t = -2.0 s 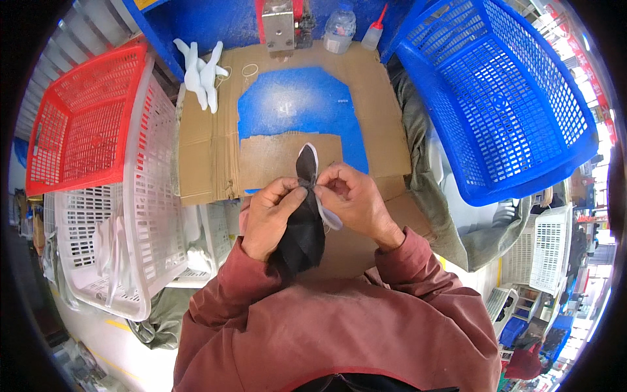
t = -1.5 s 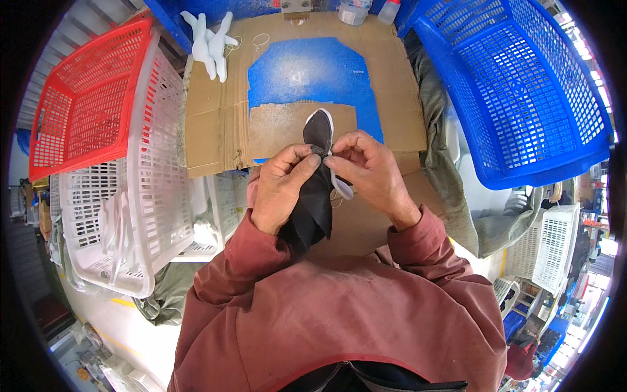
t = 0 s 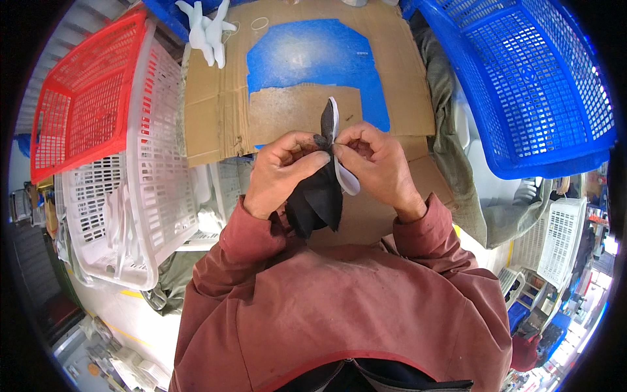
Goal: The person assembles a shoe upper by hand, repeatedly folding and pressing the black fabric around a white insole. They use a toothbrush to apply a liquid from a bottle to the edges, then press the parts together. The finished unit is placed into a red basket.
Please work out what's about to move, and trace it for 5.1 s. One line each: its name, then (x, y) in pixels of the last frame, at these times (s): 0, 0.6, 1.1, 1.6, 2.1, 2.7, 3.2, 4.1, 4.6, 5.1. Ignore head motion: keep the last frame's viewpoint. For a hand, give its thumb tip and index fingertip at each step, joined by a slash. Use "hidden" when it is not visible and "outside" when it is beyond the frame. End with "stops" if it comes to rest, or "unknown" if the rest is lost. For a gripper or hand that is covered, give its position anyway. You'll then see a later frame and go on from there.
black fabric shoe upper with white foam pad: (322, 176) (321, 184) (318, 177) (323, 178) (322, 176) (328, 114) (342, 137) (325, 173) (334, 155) (329, 134)
left hand: (318, 152)/(320, 146) (318, 153)/(323, 150) (311, 144)/(315, 143) (321, 153)/(322, 151) (319, 152)/(321, 149) (339, 164)/(339, 139) (314, 158)/(297, 127) (316, 157)/(319, 141) (290, 155)/(271, 118) (323, 199)/(337, 165)
right hand: (337, 150)/(338, 145) (338, 150)/(336, 149) (350, 137)/(341, 134) (336, 148)/(336, 148) (335, 149)/(335, 147) (366, 130)/(356, 123) (383, 120)/(375, 127) (346, 151)/(339, 151) (358, 135)/(360, 143) (357, 110)/(347, 118)

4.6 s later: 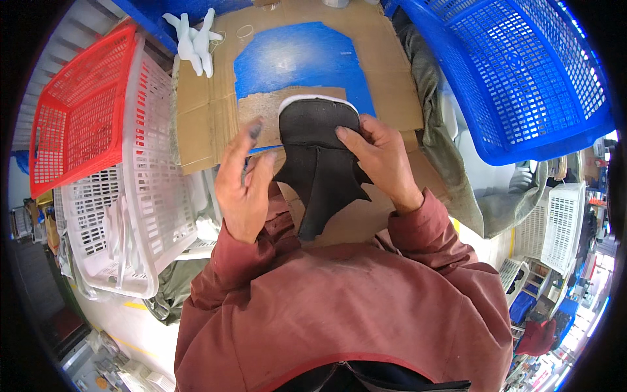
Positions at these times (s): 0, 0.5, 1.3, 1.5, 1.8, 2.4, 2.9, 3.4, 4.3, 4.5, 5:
black fabric shoe upper with white foam pad: (319, 155) (313, 135) (317, 137) (318, 144) (340, 137) (335, 133) (293, 174) (295, 176) (313, 167) (317, 168) (317, 171)
left hand: (276, 157)/(255, 123) (312, 199)/(323, 164) (277, 149)/(279, 129) (282, 156)/(285, 138) (284, 176)/(297, 147) (314, 193)/(315, 154) (258, 180)/(298, 147) (293, 176)/(311, 163) (313, 153)/(323, 143) (316, 154)/(326, 144) (313, 160)/(326, 148)
right hand: (341, 134)/(345, 141) (338, 109)/(331, 118) (343, 154)/(339, 117) (352, 143)/(343, 128) (398, 121)/(386, 109) (368, 142)/(364, 128) (330, 209)/(312, 195) (314, 216)/(301, 204) (351, 143)/(347, 131) (350, 143)/(344, 134) (348, 143)/(341, 132)

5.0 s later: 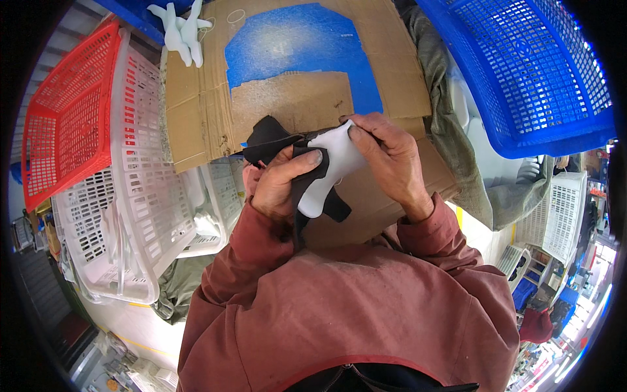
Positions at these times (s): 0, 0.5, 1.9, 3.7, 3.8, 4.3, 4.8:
black fabric shoe upper with white foam pad: (321, 167) (321, 165) (327, 174) (328, 185) (325, 181) (301, 184) (302, 183)
left hand: (317, 155)/(330, 140) (309, 146)/(326, 136) (327, 167)/(337, 149) (321, 183)/(338, 160) (320, 186)/(333, 162) (353, 205)/(334, 156) (359, 204)/(332, 157)
right hand: (355, 134)/(346, 122) (362, 129)/(349, 121) (347, 137)/(340, 136) (351, 140)/(341, 139) (374, 123)/(356, 119) (366, 143)/(359, 142) (364, 141)/(354, 141)

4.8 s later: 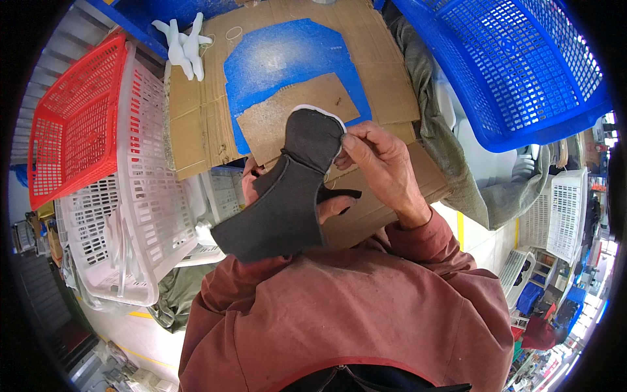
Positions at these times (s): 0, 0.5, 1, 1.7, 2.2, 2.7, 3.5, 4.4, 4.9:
black fabric shoe upper with white foam pad: (292, 184) (290, 178) (308, 184) (296, 184) (288, 184) (289, 186) (300, 189) (299, 190) (295, 164)
left hand: (348, 204)/(321, 161) (324, 190)/(321, 163) (299, 177)/(319, 157) (300, 139)/(336, 136) (281, 142)/(323, 132) (242, 166)/(292, 144) (246, 178)/(307, 152) (299, 171)/(312, 152) (319, 174)/(322, 149)
right hand: (347, 142)/(339, 143) (355, 139)/(347, 139) (353, 150)/(345, 133) (345, 148)/(349, 113) (316, 188)/(315, 136) (327, 192)/(320, 164) (337, 177)/(334, 166) (334, 190)/(327, 178) (321, 154)/(326, 144)

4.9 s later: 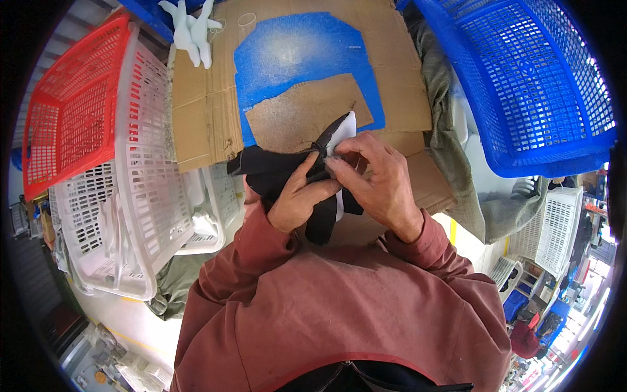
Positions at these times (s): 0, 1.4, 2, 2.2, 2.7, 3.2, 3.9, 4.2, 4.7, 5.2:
black fabric shoe upper with white foam pad: (309, 169) (279, 169) (238, 121) (243, 118) (245, 117) (248, 118) (248, 120) (248, 121) (255, 128) (260, 124)
clear plastic bottle top with blue cap: hidden outside outside outside outside outside outside outside outside (356, 3)
left hand: (332, 180)/(336, 154) (289, 197)/(297, 172) (237, 138)/(246, 109) (242, 131)/(251, 106) (245, 129)/(253, 106) (248, 129)/(257, 108) (248, 130)/(257, 104) (246, 132)/(257, 106) (254, 136)/(264, 111) (259, 134)/(269, 109)
right hand: (338, 163)/(344, 153) (399, 98)/(393, 89) outside outside outside outside outside outside (356, 2)/outside (391, 31)/(390, 21)

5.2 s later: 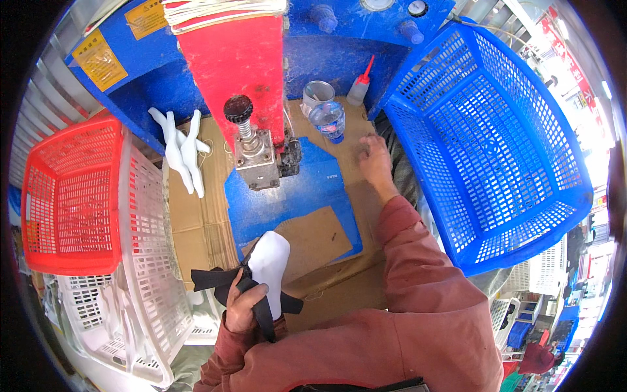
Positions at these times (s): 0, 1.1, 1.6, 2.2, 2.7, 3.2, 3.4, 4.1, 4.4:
black fabric shoe upper with white foam pad: (260, 277) (251, 269) (250, 277) (252, 292) (275, 299) (278, 313) (278, 312) (273, 307) (264, 309)
white and blue toothbrush: hidden hidden (334, 87) (359, 85) (358, 224) (328, 261) (330, 263) (326, 268) (333, 269)
left hand: (260, 288)/(264, 261) (249, 285)/(254, 253) (208, 272)/(242, 252) (211, 270)/(257, 254) (231, 271)/(284, 259) (243, 286)/(289, 278) (243, 283)/(288, 278) (254, 298)/(293, 289) (275, 311)/(295, 313)
right hand: (364, 148)/(363, 138) (315, 87)/(314, 83) (342, 86)/(337, 87) (370, 85)/(368, 85) (387, 219)/(378, 211) (352, 255)/(343, 248) (353, 259)/(345, 252) (351, 259)/(342, 253) (356, 259)/(349, 255)

